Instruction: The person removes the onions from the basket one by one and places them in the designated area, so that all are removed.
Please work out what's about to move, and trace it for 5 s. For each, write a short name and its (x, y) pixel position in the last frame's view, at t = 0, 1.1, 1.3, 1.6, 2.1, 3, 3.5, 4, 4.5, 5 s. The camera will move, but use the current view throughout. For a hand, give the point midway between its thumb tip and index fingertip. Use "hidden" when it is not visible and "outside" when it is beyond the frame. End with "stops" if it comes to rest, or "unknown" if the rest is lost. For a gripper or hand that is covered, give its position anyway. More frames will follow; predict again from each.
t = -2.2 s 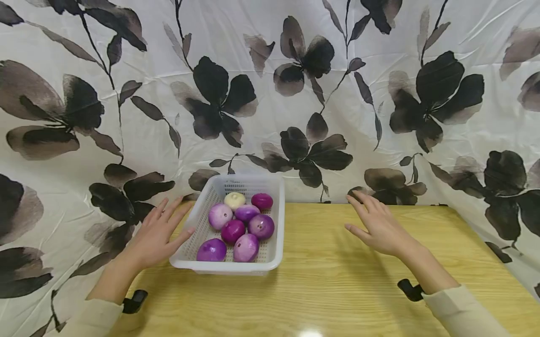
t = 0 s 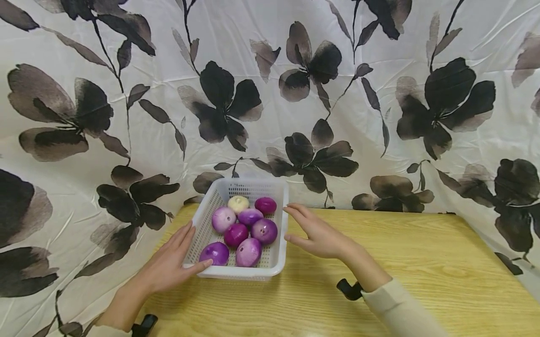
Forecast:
light purple onion: (249, 253) (249, 253) (249, 253) (246, 253) (246, 254) (241, 248) (241, 241) (257, 233) (277, 224) (291, 221)
right hand: (276, 220) (242, 240) (240, 243) (237, 250) (237, 253) (232, 244) (233, 238) (248, 232) (268, 224) (281, 220)

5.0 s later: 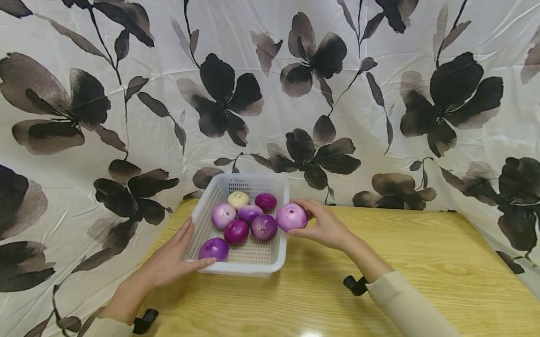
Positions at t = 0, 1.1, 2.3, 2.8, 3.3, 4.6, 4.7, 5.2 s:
light purple onion: (292, 218) (311, 208) stops
right hand: (282, 217) (302, 207) (304, 207) (307, 206) (307, 207) (309, 216) (306, 217) (292, 223)

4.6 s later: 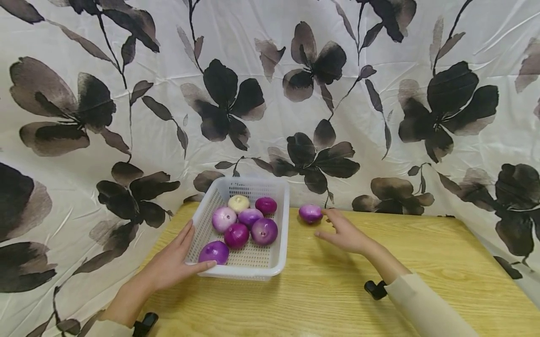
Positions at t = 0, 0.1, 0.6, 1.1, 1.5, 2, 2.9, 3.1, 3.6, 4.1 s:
right hand: (309, 219) (307, 220) (292, 226) (272, 235) (259, 237) (237, 241) (213, 243) (209, 243) (206, 247) (211, 254)

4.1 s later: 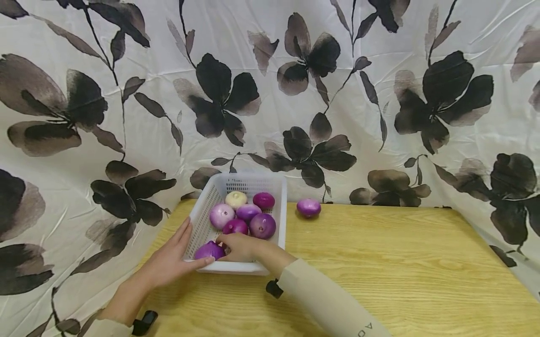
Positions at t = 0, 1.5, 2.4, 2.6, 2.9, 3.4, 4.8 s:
bright violet onion: (210, 253) (230, 233) (258, 220) (264, 219) (272, 218) (286, 218) (327, 214)
right hand: (209, 251) (226, 230) (254, 218) (260, 217) (267, 217) (278, 217) (321, 214)

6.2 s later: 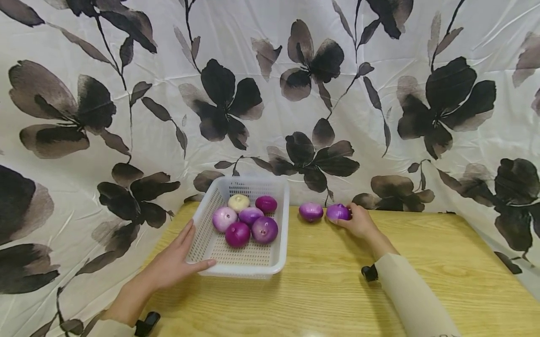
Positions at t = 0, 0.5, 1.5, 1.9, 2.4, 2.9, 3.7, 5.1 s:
right hand: (333, 214) (333, 214) (337, 212) (340, 214) (332, 217) (318, 224) (291, 232) (257, 227)

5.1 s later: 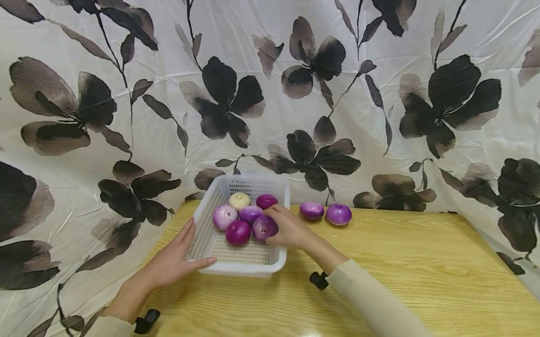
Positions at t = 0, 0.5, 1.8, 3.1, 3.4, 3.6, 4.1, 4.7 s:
large dusky purple onion: (265, 227) (264, 229) (257, 239) (250, 244) (250, 244) (249, 243) (244, 245) (244, 244)
dark magenta onion: (238, 233) (238, 233) (236, 234) (230, 237) (229, 237) (227, 237) (220, 239) (220, 238)
right hand: (257, 226) (257, 228) (254, 242) (247, 246) (249, 246) (247, 245) (239, 243) (240, 245)

